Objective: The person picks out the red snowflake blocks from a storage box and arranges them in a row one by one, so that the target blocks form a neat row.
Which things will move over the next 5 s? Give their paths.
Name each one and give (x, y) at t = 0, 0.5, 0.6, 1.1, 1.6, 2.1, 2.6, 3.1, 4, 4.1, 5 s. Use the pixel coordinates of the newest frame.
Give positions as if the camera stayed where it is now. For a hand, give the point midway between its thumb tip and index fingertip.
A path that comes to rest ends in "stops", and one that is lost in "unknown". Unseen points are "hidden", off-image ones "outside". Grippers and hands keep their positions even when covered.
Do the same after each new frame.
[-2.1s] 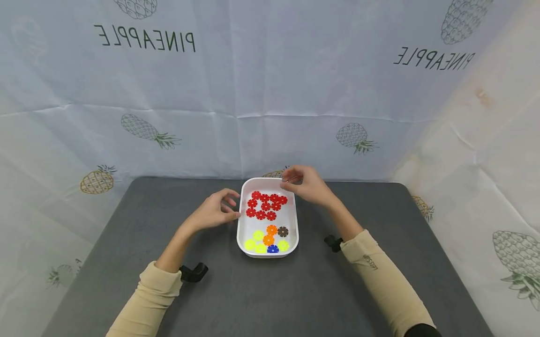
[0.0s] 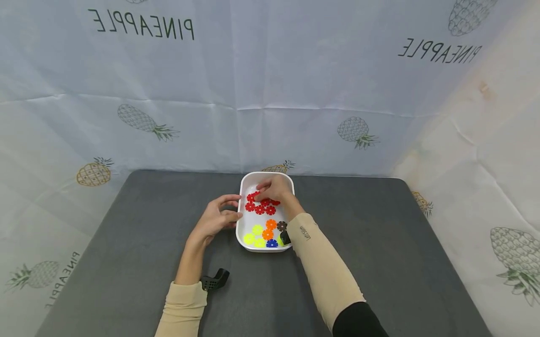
red snowflake block: (256, 195) (257, 196) (256, 196) (255, 196) (256, 196) (253, 197) (252, 195) (250, 188) (308, 170) (313, 173) (323, 192)
right hand: (254, 195) (254, 199) (254, 199) (253, 194) (253, 199) (250, 199) (249, 199) (248, 191) (306, 172) (313, 177) (321, 185)

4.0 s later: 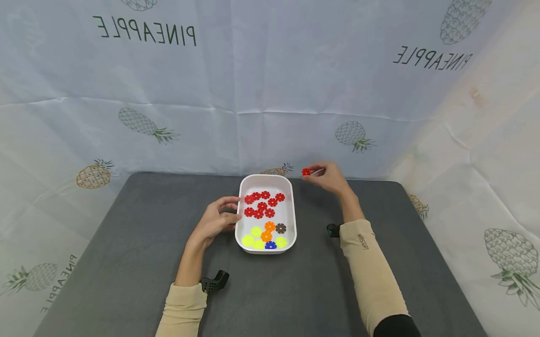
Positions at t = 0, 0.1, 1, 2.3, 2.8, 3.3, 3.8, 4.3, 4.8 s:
red snowflake block: (306, 172) (312, 176) (321, 194) stops
red snowflake block: (249, 199) (249, 199) (249, 199) (249, 199) (247, 197) (246, 196) (249, 185) (276, 167) (319, 173)
right hand: (305, 175) (311, 179) (319, 187) (247, 195) (246, 200) (243, 200) (246, 189) (273, 170) (317, 175)

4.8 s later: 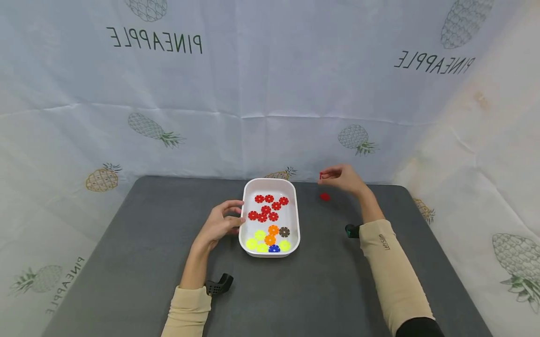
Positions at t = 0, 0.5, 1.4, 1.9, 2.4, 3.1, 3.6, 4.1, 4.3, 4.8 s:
red snowflake block: (322, 176) (340, 195) (333, 198) stops
right hand: (320, 178) (340, 198) (332, 190) (293, 179) (257, 182) (254, 196) (252, 200) (249, 200) (248, 200) (249, 194)

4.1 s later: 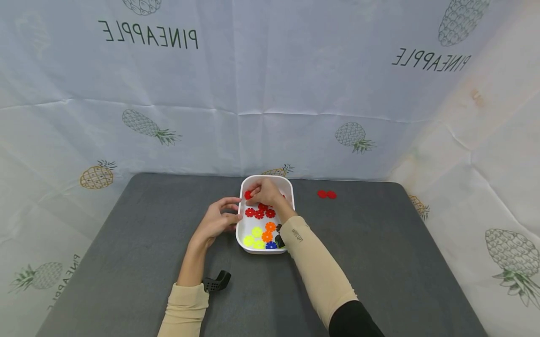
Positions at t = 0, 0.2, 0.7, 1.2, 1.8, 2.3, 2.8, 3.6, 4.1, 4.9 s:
red snowflake block: (248, 195) (248, 195) (249, 189) (262, 171) (307, 168) (336, 186) (342, 194) stops
right hand: (246, 198) (245, 198) (245, 192) (259, 175) (307, 172) (337, 189) (344, 196) (321, 179) (284, 171) (252, 187)

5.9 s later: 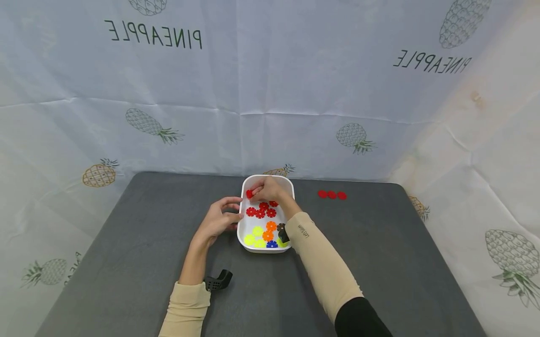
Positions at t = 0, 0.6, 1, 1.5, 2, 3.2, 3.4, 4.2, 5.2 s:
red snowflake block: (250, 194) (247, 196) (249, 187) (270, 166) (316, 166) (351, 196) stops
right hand: (249, 198) (245, 199) (246, 190) (269, 170) (316, 170) (355, 194) (345, 186) (275, 177) (249, 212)

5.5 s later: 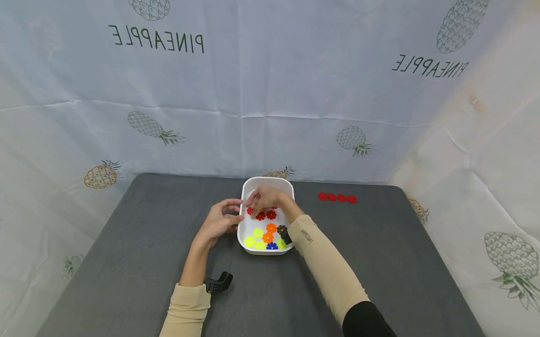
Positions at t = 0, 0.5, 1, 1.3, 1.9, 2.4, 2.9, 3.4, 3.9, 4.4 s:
red snowflake block: (250, 211) (251, 211) (250, 216) (248, 215) (246, 213) (246, 209) (247, 200) stops
right hand: (247, 214) (251, 207) (248, 212) (246, 214) (244, 216) (244, 212) (245, 204) stops

